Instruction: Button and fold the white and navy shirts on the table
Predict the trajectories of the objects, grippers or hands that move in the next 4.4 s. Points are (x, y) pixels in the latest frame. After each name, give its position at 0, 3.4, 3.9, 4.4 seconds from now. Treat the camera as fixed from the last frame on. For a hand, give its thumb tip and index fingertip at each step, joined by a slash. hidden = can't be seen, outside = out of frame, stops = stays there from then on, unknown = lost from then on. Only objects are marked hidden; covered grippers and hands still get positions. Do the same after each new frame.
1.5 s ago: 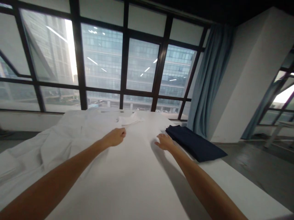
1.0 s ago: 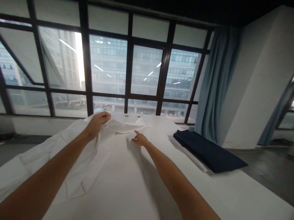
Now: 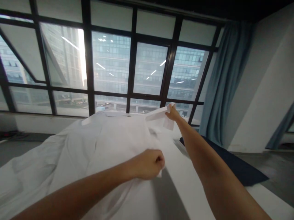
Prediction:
white button-up shirt: (113, 150) (130, 173) (137, 174) (136, 169)
right hand: (165, 113)/(169, 104) (208, 143)/(206, 141) (230, 131)/(228, 128) (161, 137)/(162, 134)

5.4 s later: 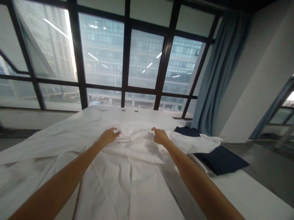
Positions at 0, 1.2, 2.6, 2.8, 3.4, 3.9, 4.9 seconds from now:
white button-up shirt: (129, 168) (129, 192) (129, 202) (129, 193) (131, 182) (136, 176) (125, 163)
left hand: (118, 135)/(117, 131) (117, 149)/(115, 143) (119, 149)/(118, 145) (116, 145)/(113, 143) (115, 145)/(113, 148) (135, 137)/(136, 136) (119, 124)/(121, 128)
right hand: (155, 138)/(153, 132) (135, 145)/(137, 143) (139, 141)/(140, 142) (138, 143)/(136, 142) (141, 138)/(140, 134) (143, 132)/(142, 130) (143, 131)/(142, 129)

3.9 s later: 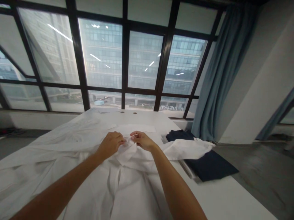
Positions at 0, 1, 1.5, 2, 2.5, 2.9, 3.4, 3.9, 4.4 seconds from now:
white button-up shirt: (122, 180) (114, 168) (115, 163) (120, 149) (122, 154) (122, 144) (123, 151) stops
left hand: (124, 144)/(125, 142) (110, 132)/(112, 135) (113, 122)/(112, 127) (112, 122)/(112, 124) (104, 133)/(103, 131) (104, 122)/(104, 119) (114, 126)/(117, 125) (116, 126)/(117, 125) (117, 117)/(120, 115)
right hand: (131, 139)/(131, 137) (132, 138)/(132, 135) (129, 137)/(129, 130) (134, 120)/(132, 116) (144, 131)/(147, 132) (150, 124)/(153, 124) (127, 127)/(126, 126) (122, 128)/(122, 128) (124, 124)/(127, 123)

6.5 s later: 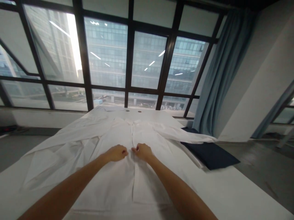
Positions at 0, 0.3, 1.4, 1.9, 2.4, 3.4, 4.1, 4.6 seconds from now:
left hand: (126, 155)/(124, 159) (134, 149)/(131, 151) (137, 149)/(135, 151) (136, 149)/(135, 151) (136, 149)/(135, 151) (134, 151)/(133, 154) (131, 130)/(131, 132) (134, 129)/(133, 131)
right hand: (135, 149)/(138, 150) (138, 150)/(139, 154) (138, 147)/(137, 150) (138, 148)/(137, 148) (139, 147)/(137, 147) (138, 151)/(138, 148) (133, 132)/(135, 131) (136, 129)/(135, 131)

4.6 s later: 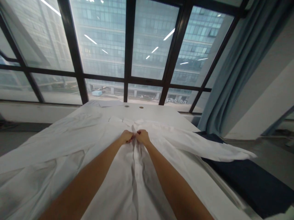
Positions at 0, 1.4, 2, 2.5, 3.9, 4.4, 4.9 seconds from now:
white button-up shirt: (136, 166) (135, 166) (135, 167) (134, 166) hidden (135, 177) (138, 181)
right hand: (136, 134)/(136, 136) (137, 135)/(135, 137) (137, 134)/(135, 138) (136, 134)/(135, 137) (158, 148)/(161, 147) (154, 154)/(154, 155) (123, 187)/(122, 167)

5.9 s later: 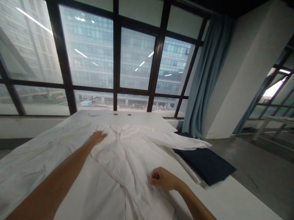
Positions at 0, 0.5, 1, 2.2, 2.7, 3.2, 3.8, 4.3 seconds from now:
white button-up shirt: (125, 166) (122, 165) (122, 166) (125, 165) (122, 168) (111, 183) (112, 181) (118, 177)
left hand: (106, 134)/(103, 134) (100, 130)/(99, 131) (101, 126)/(99, 128) (112, 141)/(110, 136) (110, 146)/(111, 144) unknown
right hand: (150, 180)/(154, 184) (153, 178)/(153, 175) (150, 175)/(148, 172) (178, 141)/(182, 145) (189, 128)/(194, 123) (100, 189)/(104, 180) (133, 160)/(134, 157) (151, 146)/(148, 142)

